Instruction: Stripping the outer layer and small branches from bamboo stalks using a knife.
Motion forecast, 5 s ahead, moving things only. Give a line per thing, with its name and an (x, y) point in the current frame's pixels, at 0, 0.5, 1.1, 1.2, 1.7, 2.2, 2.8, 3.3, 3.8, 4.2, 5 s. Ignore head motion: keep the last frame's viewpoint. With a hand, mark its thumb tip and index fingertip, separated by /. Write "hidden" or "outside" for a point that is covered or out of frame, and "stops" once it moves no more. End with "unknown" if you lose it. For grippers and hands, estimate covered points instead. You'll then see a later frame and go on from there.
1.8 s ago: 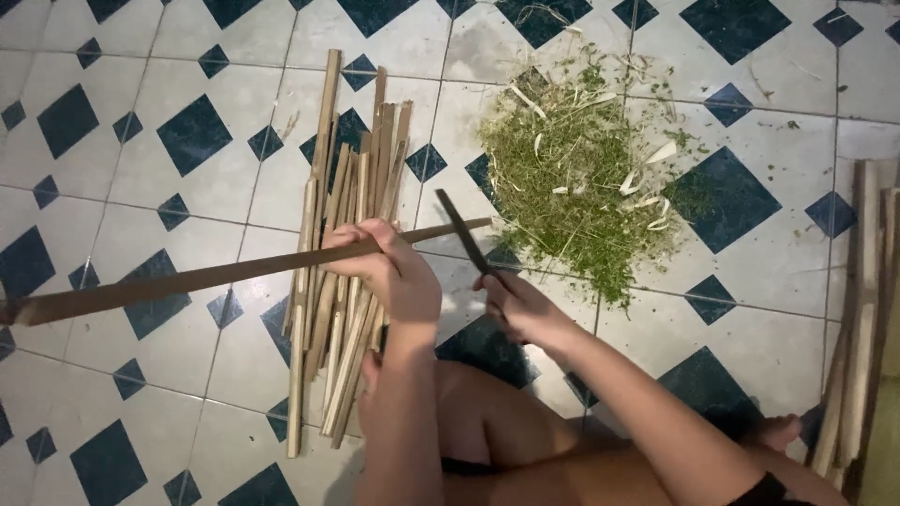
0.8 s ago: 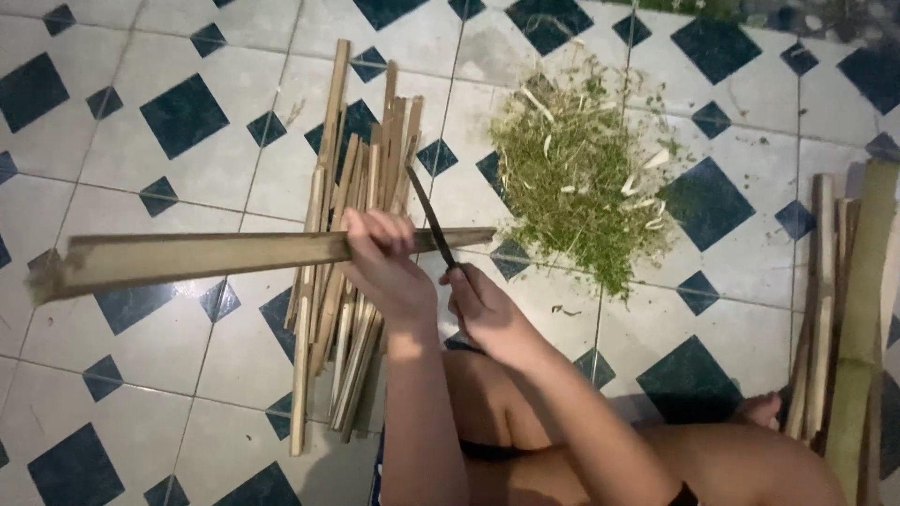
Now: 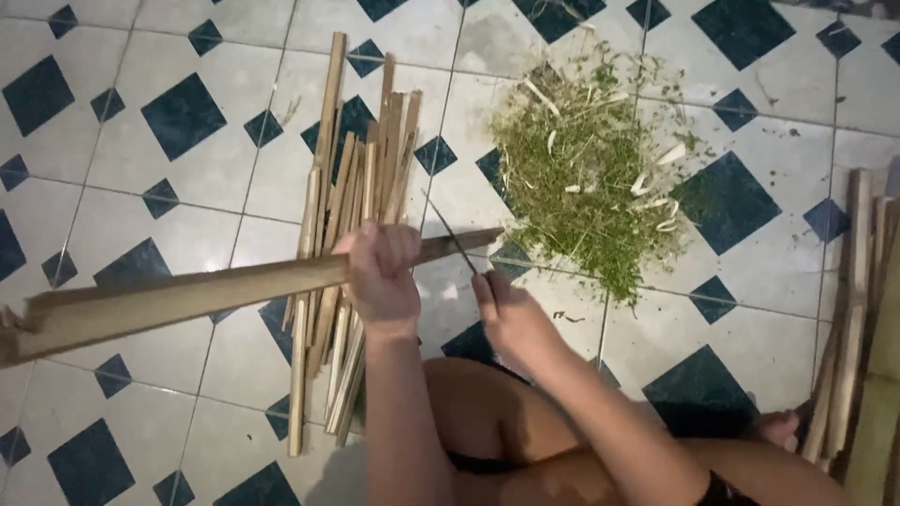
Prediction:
long split bamboo strip: (281, 278) (298, 290) (303, 300) (299, 300) (299, 288) (301, 289) (294, 292) (299, 291) (295, 286) (287, 289) (297, 297)
dark-bladed knife: (461, 250) (474, 245) (488, 259) (502, 248) (468, 256) (459, 257) (465, 244) (459, 246) (477, 240) (458, 250) (466, 261)
left hand: (367, 219)/(374, 277) (375, 230)/(377, 288) (395, 234)/(395, 295) (393, 240)/(396, 297) (368, 232)/(375, 289) (370, 236)/(375, 290) (380, 239)/(390, 295) (381, 237)/(384, 295) (381, 241)/(380, 292) (361, 238)/(369, 292) (381, 245)/(383, 298)
right hand: (479, 274)/(480, 296) (486, 277)/(492, 292) (497, 278)/(501, 290) (503, 265)/(511, 287) (489, 272)/(491, 300) (487, 272)/(484, 290) (490, 267)/(487, 294) (487, 267)/(479, 292) (493, 258)/(492, 288) (481, 264)/(480, 281) (483, 274)/(485, 299)

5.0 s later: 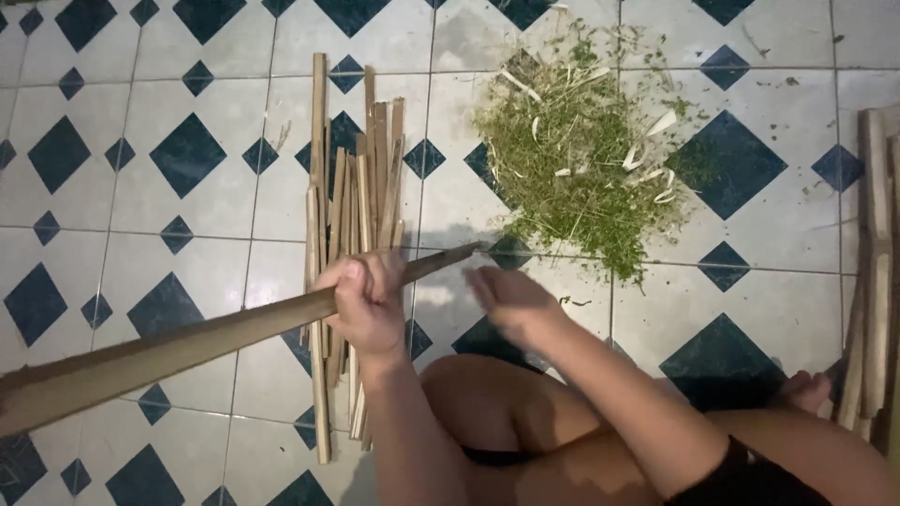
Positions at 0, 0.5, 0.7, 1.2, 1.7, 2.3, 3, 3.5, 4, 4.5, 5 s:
long split bamboo strip: (281, 315) (280, 306) (284, 311) (290, 313) (288, 314) (286, 310) (291, 237) (285, 298) (289, 293) (304, 255) (338, 253)
dark-bladed knife: (454, 261) (455, 257) (451, 269) (460, 265) (474, 256) (479, 251) (458, 251) (509, 236) (552, 168) (582, 168) (626, 143)
left hand: (353, 257)/(365, 307) (323, 256)/(343, 304) (334, 258)/(349, 306) (344, 259)/(358, 306) (332, 260)/(353, 306) (325, 255)/(349, 303) (363, 206)/(398, 231) (286, 260)/(326, 286) (293, 256)/(330, 271) (390, 209)/(401, 202) (322, 236)/(346, 221)
right hand: (470, 272)/(480, 296) (472, 269)/(478, 292) (471, 279)/(480, 293) (469, 274)/(481, 292) (484, 266)/(496, 294) (495, 266)/(509, 290) (474, 270)/(487, 288) (480, 238)/(495, 259) (522, 217)/(521, 220) (549, 193)/(554, 208) (591, 171)/(592, 190)

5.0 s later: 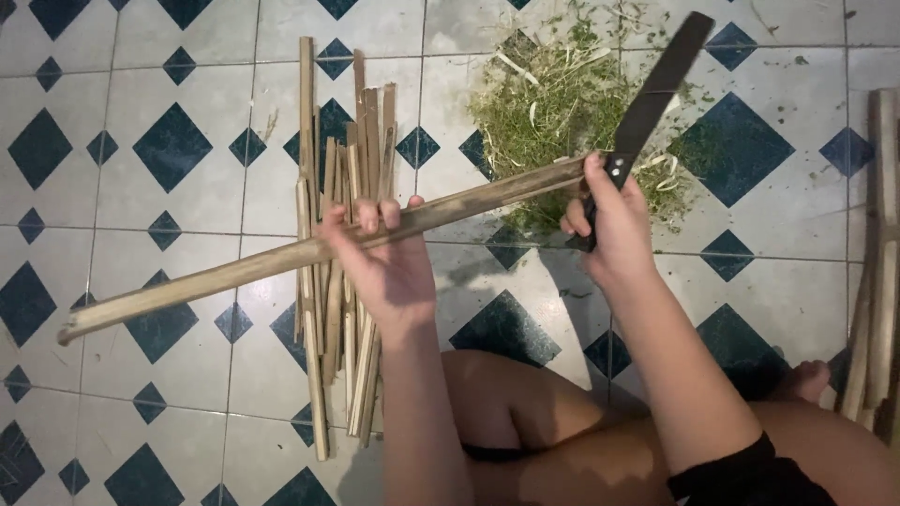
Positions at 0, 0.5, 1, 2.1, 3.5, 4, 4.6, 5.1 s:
long split bamboo strip: (330, 245) (312, 252) (301, 267) (302, 261) (322, 273) (328, 261) (372, 261) (288, 297)
dark-bladed knife: (637, 124) (500, 223) (501, 195) (430, 219) (620, 137) (654, 151) (688, 127) (477, 237)
left hand: (313, 226)/(338, 210) (316, 244)/(342, 230) (304, 260)/(333, 246) (296, 258)/(324, 239) (281, 260)/(306, 266) (276, 257)/(302, 241) (263, 267)/(316, 288) (275, 280)/(346, 294)
right hand: (599, 154)/(599, 174) (500, 228)/(501, 239) (485, 232)/(495, 234) (469, 257)/(485, 257) (555, 179)/(570, 201) (592, 167)/(615, 187) (641, 145)/(643, 160) (489, 245)/(482, 259)

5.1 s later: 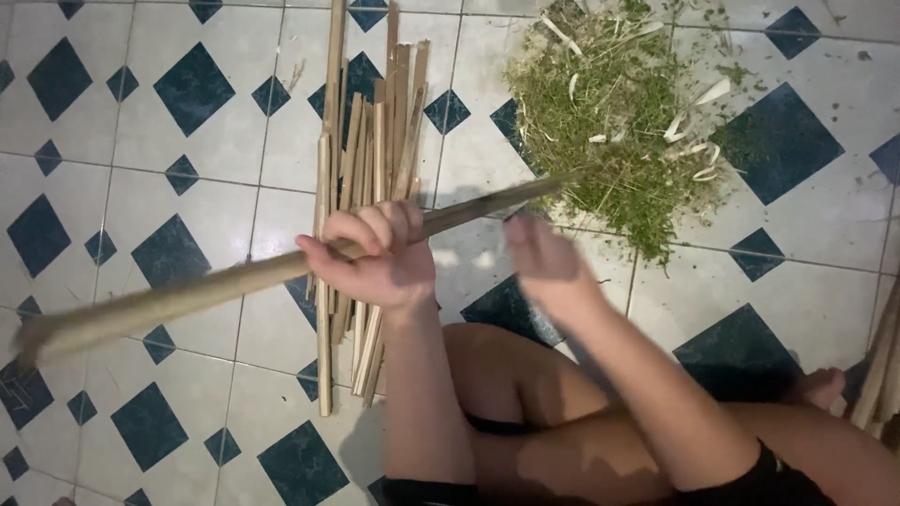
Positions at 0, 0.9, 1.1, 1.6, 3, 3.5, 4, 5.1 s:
long split bamboo strip: (309, 260) (320, 287) (328, 292) (335, 300) (352, 283) (352, 295) (360, 304) (323, 253)
dark-bladed knife: (506, 211) (468, 236) (494, 208) (466, 231) (490, 228) (507, 224) (509, 209) (471, 207)
left hand: (296, 241)/(369, 262) (392, 222)/(412, 273) (416, 233)/(422, 279) (411, 238)/(399, 283) (414, 228)/(408, 281) (434, 240)/(425, 285) (463, 234)/(444, 286) (359, 195)/(382, 249)
right hand: (519, 221)/(508, 235) (480, 248)/(478, 263) (502, 230)/(504, 253) (495, 258)/(497, 269) (518, 256)/(529, 277) (515, 236)/(516, 253) (522, 222)/(522, 257) (498, 225)/(497, 254)

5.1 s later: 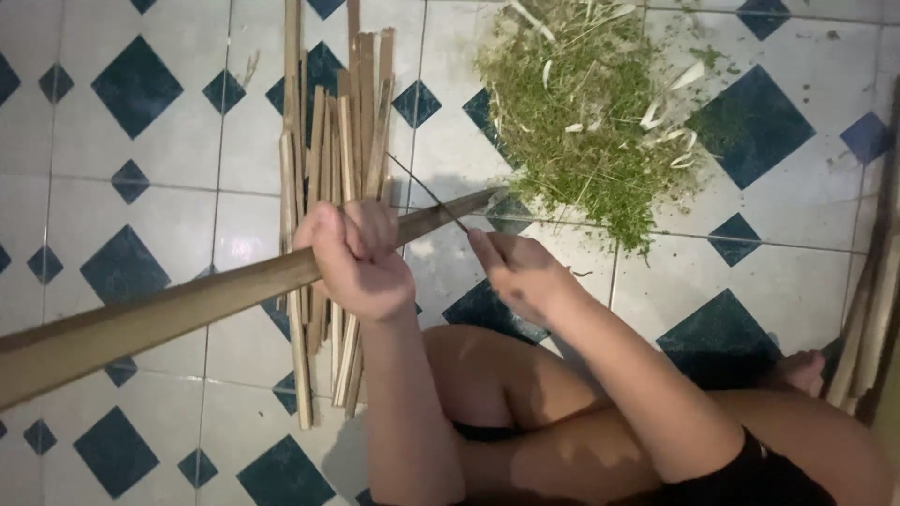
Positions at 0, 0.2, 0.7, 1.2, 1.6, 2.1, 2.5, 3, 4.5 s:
dark-bladed knife: (444, 208) (457, 202) (432, 222) (450, 207) (456, 219) (450, 213) (457, 197) (447, 212) (487, 191)
left hand: (318, 206)/(348, 263) (295, 201)/(337, 259) (281, 202)/(327, 261) (280, 206)/(327, 263) (287, 217)/(330, 271) (312, 218)/(345, 267) (310, 215)/(338, 265) (300, 219)/(332, 264) (344, 219)/(357, 271)
right hand: (474, 227)/(475, 255) (478, 223)/(480, 245) (461, 236)/(471, 271) (468, 230)/(479, 262) (472, 231)/(482, 269) (475, 235)/(482, 271) (475, 229)/(486, 256) (468, 235)/(476, 264) (503, 215)/(510, 242)

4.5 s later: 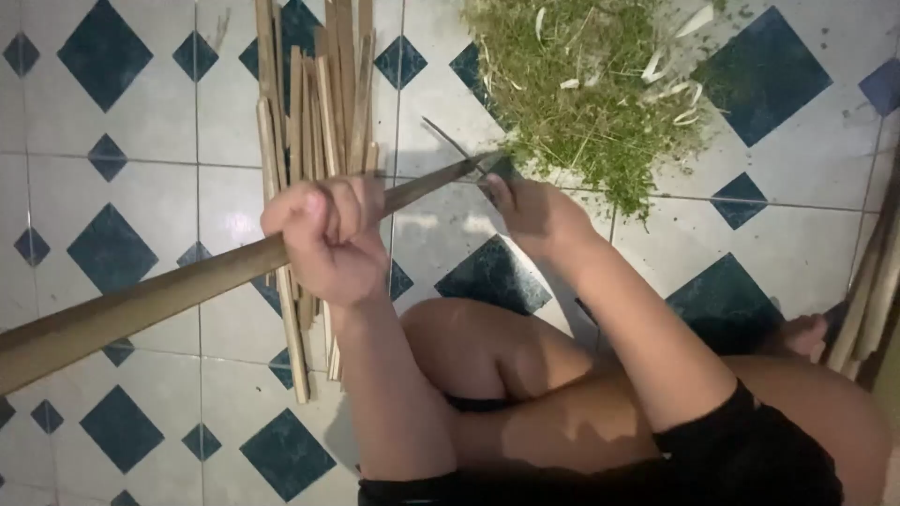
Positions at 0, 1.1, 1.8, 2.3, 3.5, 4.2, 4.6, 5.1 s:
long split bamboo strip: (267, 254) (272, 260) (280, 268) (264, 256) (262, 255) (258, 254) stops
dark-bladed knife: (474, 163) (474, 168) (482, 171) (436, 202) (453, 185) (451, 172) (458, 171) (428, 189)
left hand: (311, 197)/(332, 253) (331, 196)/(340, 252) (340, 204)/(346, 259) (280, 192)/(304, 240) (288, 188)/(315, 236) (262, 194)/(311, 246) (253, 195)/(304, 247) (251, 200)/(306, 249)
right hand: (491, 188)/(501, 216) (494, 179)/(512, 216) (498, 182)/(516, 223) (456, 197)/(465, 235) (468, 201)/(476, 238) (468, 205)/(483, 228) (470, 201)/(485, 231) (449, 219)/(468, 239)

